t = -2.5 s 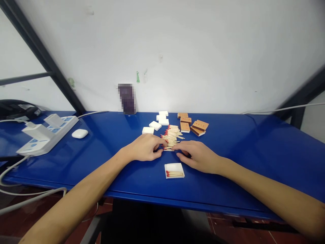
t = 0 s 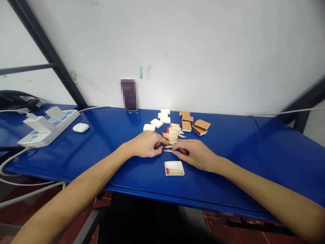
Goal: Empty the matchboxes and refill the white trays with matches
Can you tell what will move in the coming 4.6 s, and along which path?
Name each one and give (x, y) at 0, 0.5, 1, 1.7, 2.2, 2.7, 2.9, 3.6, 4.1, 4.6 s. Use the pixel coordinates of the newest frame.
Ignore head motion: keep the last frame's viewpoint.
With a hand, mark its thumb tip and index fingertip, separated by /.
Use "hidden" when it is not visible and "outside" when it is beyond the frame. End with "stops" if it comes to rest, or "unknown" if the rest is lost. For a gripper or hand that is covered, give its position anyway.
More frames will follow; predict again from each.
left hand: (159, 148)/(167, 150) (160, 151)/(168, 151) (165, 154)/(168, 152) (165, 152)/(168, 152) (159, 150)/(166, 151) (160, 151)/(167, 151) (161, 151)/(167, 150) (161, 145)/(166, 144) stops
right hand: (175, 152)/(173, 153) (177, 150)/(173, 150) (178, 151)/(173, 148) (180, 150)/(175, 151) (177, 152)/(175, 152) (176, 153)/(176, 153) (176, 153)/(175, 153) (177, 150)/(172, 147) stops

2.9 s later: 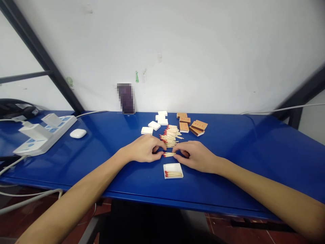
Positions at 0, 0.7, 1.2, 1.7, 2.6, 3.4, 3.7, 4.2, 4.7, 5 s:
right hand: (175, 155)/(174, 156) (175, 152)/(170, 150) (175, 152)/(169, 149) (175, 153)/(169, 148) (175, 152)/(169, 148) (176, 153)/(170, 149) (175, 151)/(171, 149) (176, 152)/(172, 150) (176, 152)/(170, 149) (175, 152)/(169, 147)

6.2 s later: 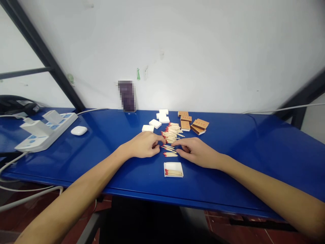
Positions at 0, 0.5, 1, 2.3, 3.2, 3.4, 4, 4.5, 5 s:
left hand: (156, 147)/(165, 147) (159, 147)/(164, 147) (160, 148)/(164, 147) (161, 148)/(164, 150) (169, 157)/(166, 150) (169, 156)/(166, 150) (169, 152)/(167, 151) (168, 151)/(167, 151) (166, 151)/(165, 152)
right hand: (178, 150)/(171, 148) (176, 149)/(172, 148) (176, 149)/(171, 148) (174, 156)/(170, 148) (175, 152)/(171, 151) stops

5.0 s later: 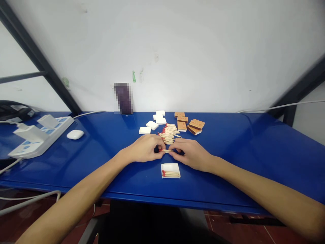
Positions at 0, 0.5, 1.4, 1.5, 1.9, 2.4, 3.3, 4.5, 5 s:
small bunch of red-tipped matches: (167, 151) (167, 151) (169, 166) (169, 167) (170, 169) (170, 169) hidden hidden hidden
left hand: (163, 153)/(163, 153) (164, 153)/(163, 153) (158, 136)/(157, 141) (159, 139)/(157, 145) (163, 153)/(162, 153) (165, 173)/(162, 162) (164, 150)/(159, 154) (161, 146)/(157, 152) (163, 149)/(161, 152)
right hand: (170, 152)/(171, 154) (172, 152)/(173, 155) (177, 168)/(180, 172) (177, 170)/(181, 173) (178, 172)/(183, 174) (179, 172)/(185, 173) (175, 166)/(175, 170) (176, 153)/(177, 155) (176, 150)/(176, 152)

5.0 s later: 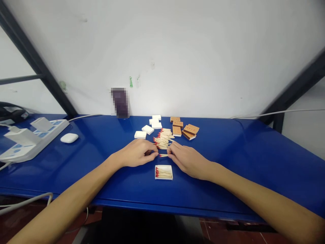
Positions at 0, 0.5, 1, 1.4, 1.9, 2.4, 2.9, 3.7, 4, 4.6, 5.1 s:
pair of red-tipped matches: (164, 155) (161, 171) (162, 175) (163, 177) hidden hidden hidden hidden hidden hidden hidden
right hand: (170, 155)/(171, 158) (168, 171)/(168, 174) (169, 171)/(169, 173) (170, 179)/(164, 182) (166, 171)/(164, 175) (167, 179)/(158, 174) (166, 176)/(159, 170) (166, 177)/(167, 175) (166, 176)/(168, 176) (166, 176)/(168, 176) (166, 176)/(170, 177)

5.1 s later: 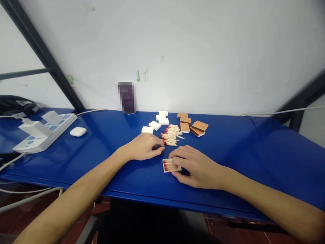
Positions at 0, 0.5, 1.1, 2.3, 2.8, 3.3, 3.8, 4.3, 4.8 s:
left hand: (163, 149)/(161, 152) (163, 149)/(161, 152) (163, 149)/(161, 151) (163, 148)/(166, 147) (163, 148)/(167, 144) (162, 148)/(167, 145) (162, 148)/(167, 147) (163, 148)/(167, 144) (162, 148)/(166, 142)
right hand: (175, 171)/(179, 173) (175, 170)/(177, 171) (174, 171)/(172, 169) (177, 152)/(184, 152) (178, 154)/(183, 155) (179, 148)/(173, 146) stops

